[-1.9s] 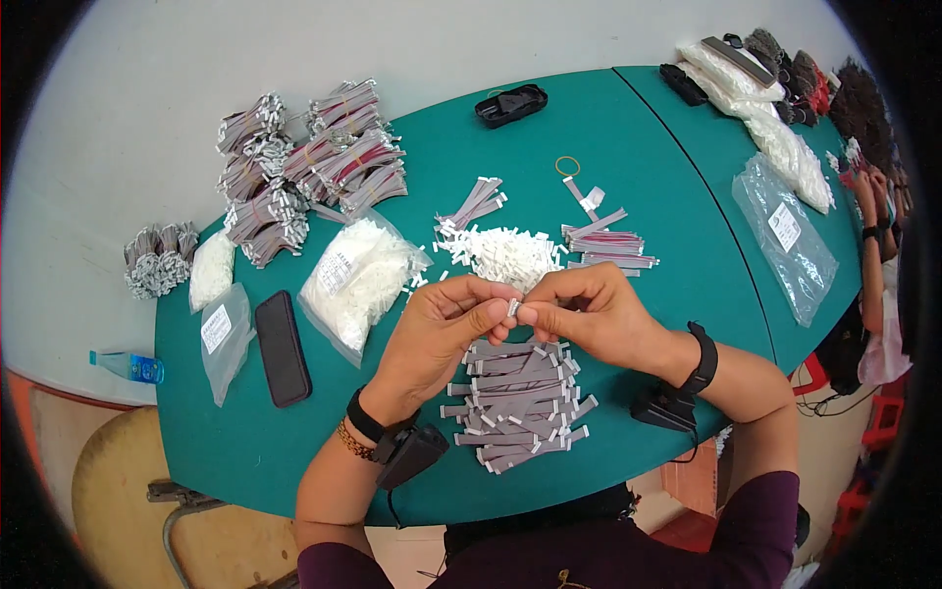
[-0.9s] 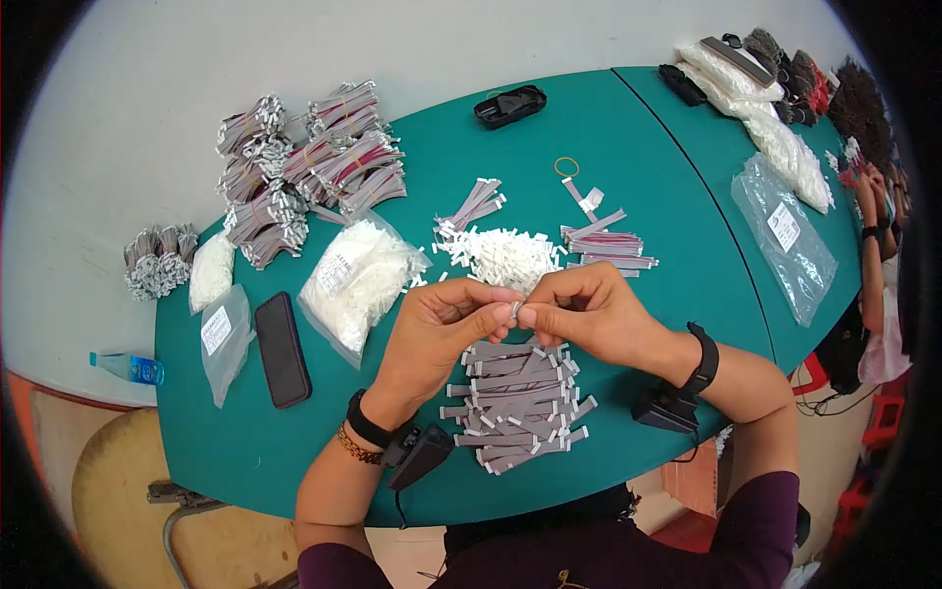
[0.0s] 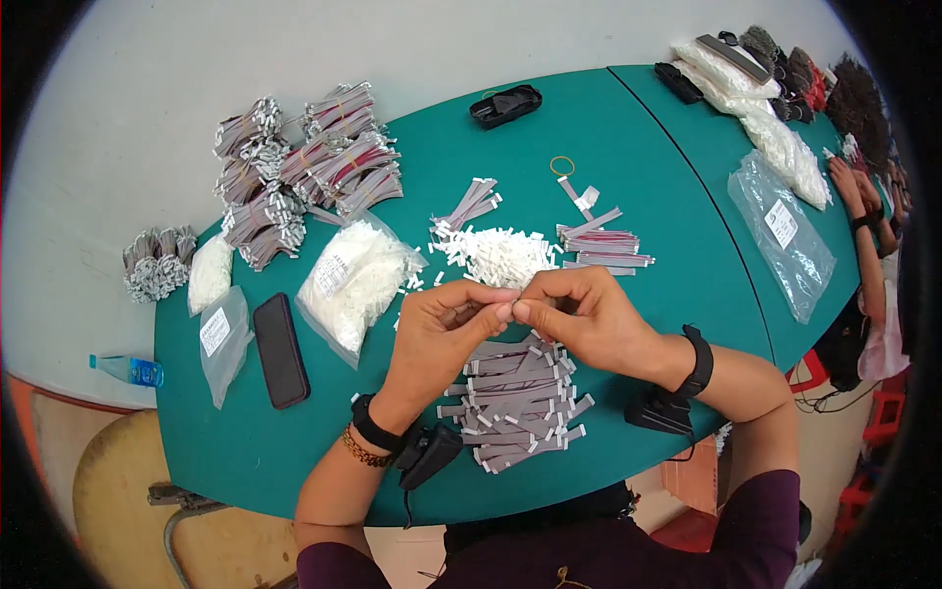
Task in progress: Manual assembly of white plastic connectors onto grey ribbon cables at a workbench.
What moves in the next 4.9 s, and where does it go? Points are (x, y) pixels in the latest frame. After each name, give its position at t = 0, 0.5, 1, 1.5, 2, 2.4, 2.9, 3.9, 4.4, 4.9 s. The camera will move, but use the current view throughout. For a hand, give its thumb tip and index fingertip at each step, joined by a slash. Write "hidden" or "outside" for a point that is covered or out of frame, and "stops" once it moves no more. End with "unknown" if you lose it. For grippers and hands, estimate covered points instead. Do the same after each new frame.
grey ribbon cable: (530, 305) (528, 306) (515, 315) (514, 315) (516, 308) (505, 312) (505, 385) hidden hidden hidden
left hand: (506, 310)/(512, 295) (497, 294)/(503, 312) (504, 308)/(491, 330) (508, 311)/(496, 331) (505, 304)/(497, 323) (484, 293)/(479, 315) (470, 298)/(470, 292) (468, 294)/(467, 287) (481, 286)/(483, 278) (482, 291)/(494, 277)
right hand: (517, 315)/(525, 330) (521, 314)/(525, 325) (515, 329)/(524, 348) (512, 330)/(519, 351) (518, 316)/(516, 340) (518, 318)/(520, 339) (533, 378)/(531, 369) (587, 265)/(590, 262) (594, 269)/(597, 264) (598, 270)/(600, 267)

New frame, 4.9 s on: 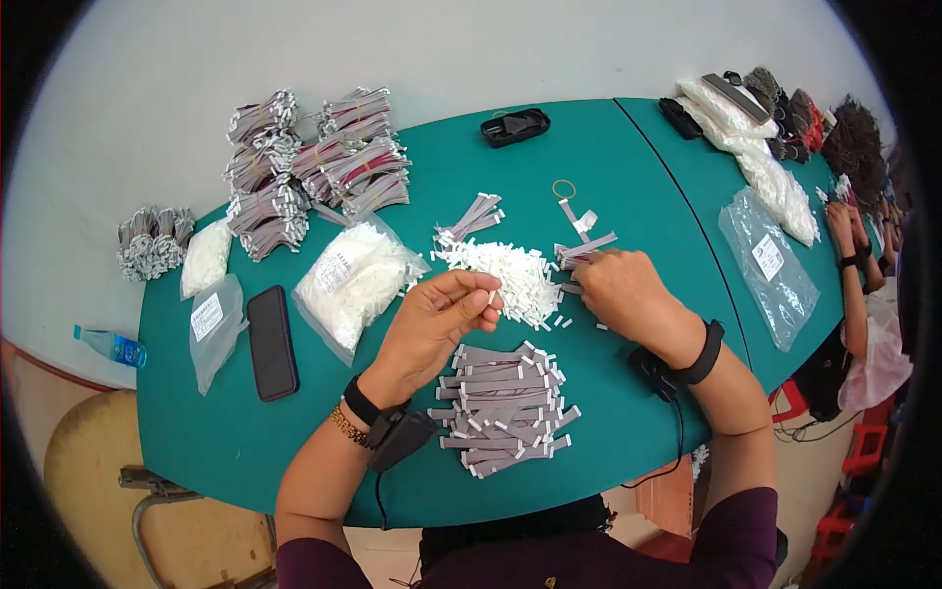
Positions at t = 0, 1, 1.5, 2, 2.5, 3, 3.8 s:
grey ribbon cable: (574, 289) (557, 300) (538, 319) (538, 314) (534, 324) (532, 327) (531, 333)
small white plastic connector: (490, 297) (508, 304) (511, 314) hidden hidden hidden hidden
left hand: (483, 297)/(495, 285) (502, 313)/(509, 290) (514, 322)/(508, 278) (498, 305)/(502, 295) (504, 306)/(507, 301) stops
right hand: (591, 288)/(593, 286) (549, 305)/(566, 299) (527, 314)/(525, 311) (527, 303)/(523, 312) (524, 309)/(518, 322) (524, 311)/(515, 323) unknown

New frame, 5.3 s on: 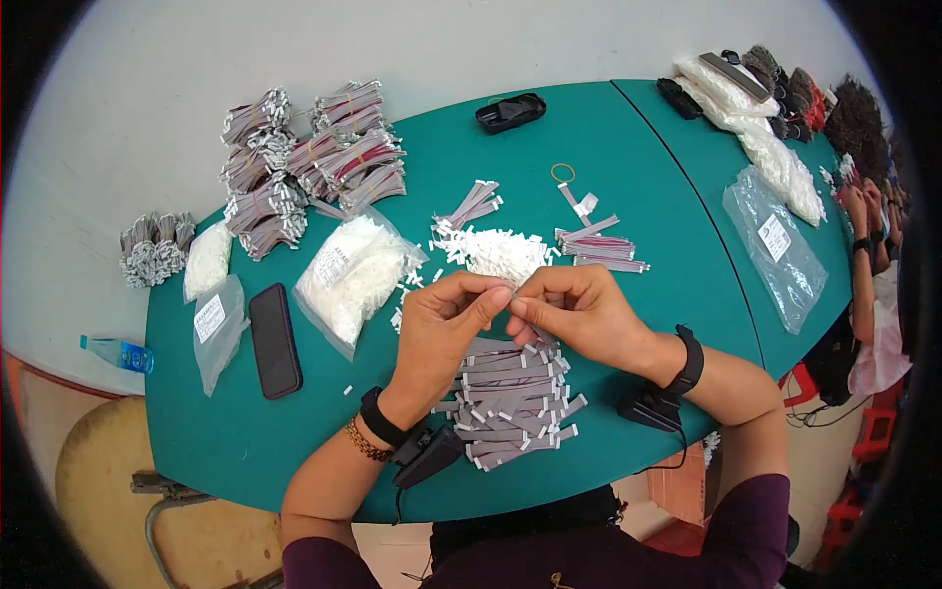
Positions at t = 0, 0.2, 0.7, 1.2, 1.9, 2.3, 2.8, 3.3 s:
grey ribbon cable: (530, 320) (528, 317) (529, 309) (537, 289) (537, 289) (531, 299) stops
small white plastic connector: hidden hidden hidden (483, 281) (491, 284) (501, 293) (505, 298) (506, 300)
left hand: (503, 297)/(506, 289) (500, 295)/(505, 288) (502, 295)/(509, 292) (483, 281)/(503, 268) (485, 288)/(498, 279) (491, 290)/(505, 283) stops
right hand: (521, 305)/(514, 317) (519, 306)/(512, 314) (519, 301)/(513, 310) (527, 287)/(519, 297) (526, 291)/(518, 299) (523, 300)/(517, 311) stops

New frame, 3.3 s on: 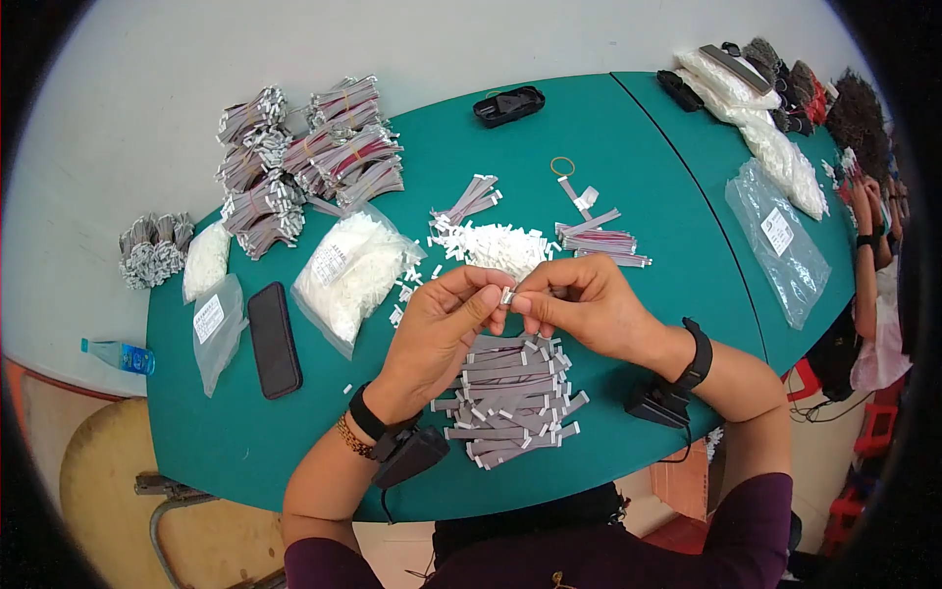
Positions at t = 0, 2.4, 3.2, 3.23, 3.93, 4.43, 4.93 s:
left hand: (493, 290)/(509, 284) (497, 295)/(511, 286) (504, 301)/(512, 289) stops
right hand: (521, 303)/(519, 315) (524, 301)/(523, 316) (524, 305)/(531, 324) (523, 306)/(532, 324) (521, 310)/(535, 325) (520, 309)/(528, 326) (520, 309)/(523, 328)

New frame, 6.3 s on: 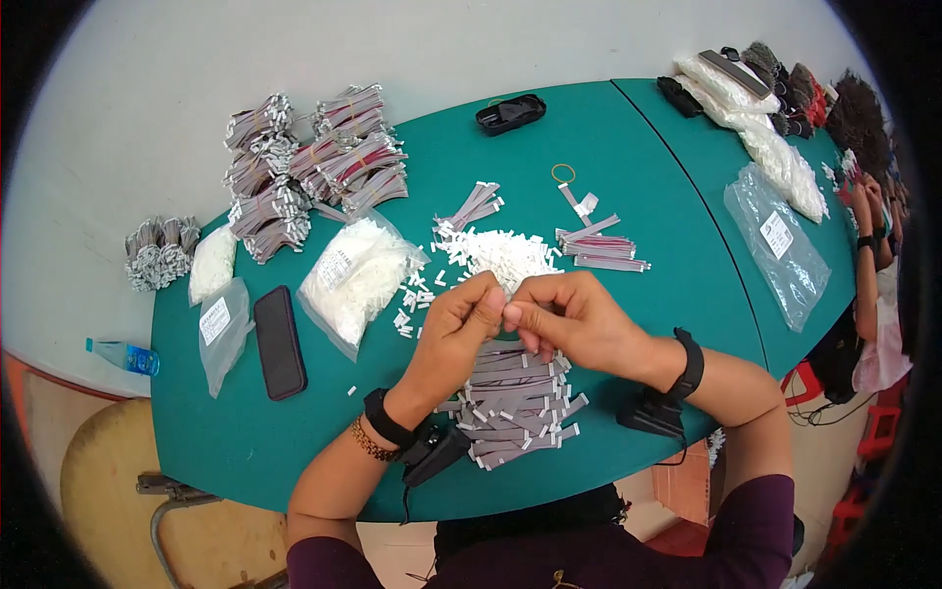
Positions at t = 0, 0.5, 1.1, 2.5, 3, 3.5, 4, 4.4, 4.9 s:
grey ribbon cable: (512, 306) (505, 300) (535, 291) (532, 329) (531, 330) (532, 326) (530, 326) (541, 325) (540, 313)
left hand: (501, 293)/(496, 323) (487, 278)/(483, 301) (533, 337)/(524, 329) (500, 297)/(504, 297) (502, 298)/(504, 297) (504, 296)/(509, 291) (507, 292)/(513, 292) (509, 294)/(518, 289) (511, 293)/(519, 281)
right hand: (509, 315)/(514, 336) (519, 309)/(524, 328) (539, 261)/(538, 272) (519, 308)/(514, 313) (520, 307)/(514, 315) (522, 304)/(516, 313) (521, 306)/(517, 313) (522, 302)/(516, 311) (525, 292)/(519, 304)

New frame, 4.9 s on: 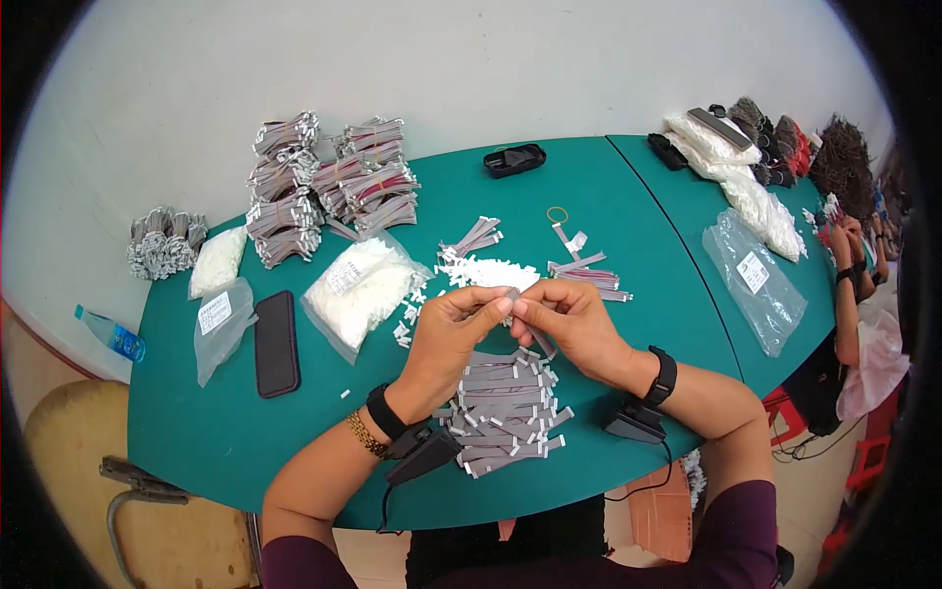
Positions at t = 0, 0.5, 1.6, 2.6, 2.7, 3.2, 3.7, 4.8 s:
grey ribbon cable: (533, 325) (531, 326) (531, 332) (530, 334) (531, 336) (522, 324) (520, 309) (521, 316)
left hand: (509, 303)/(516, 297) (501, 303)/(507, 300) (501, 308)/(505, 313) (504, 312)/(508, 305) (506, 314)/(510, 308) (502, 316)/(504, 315) (485, 291)/(510, 303) (440, 330)/(431, 323)

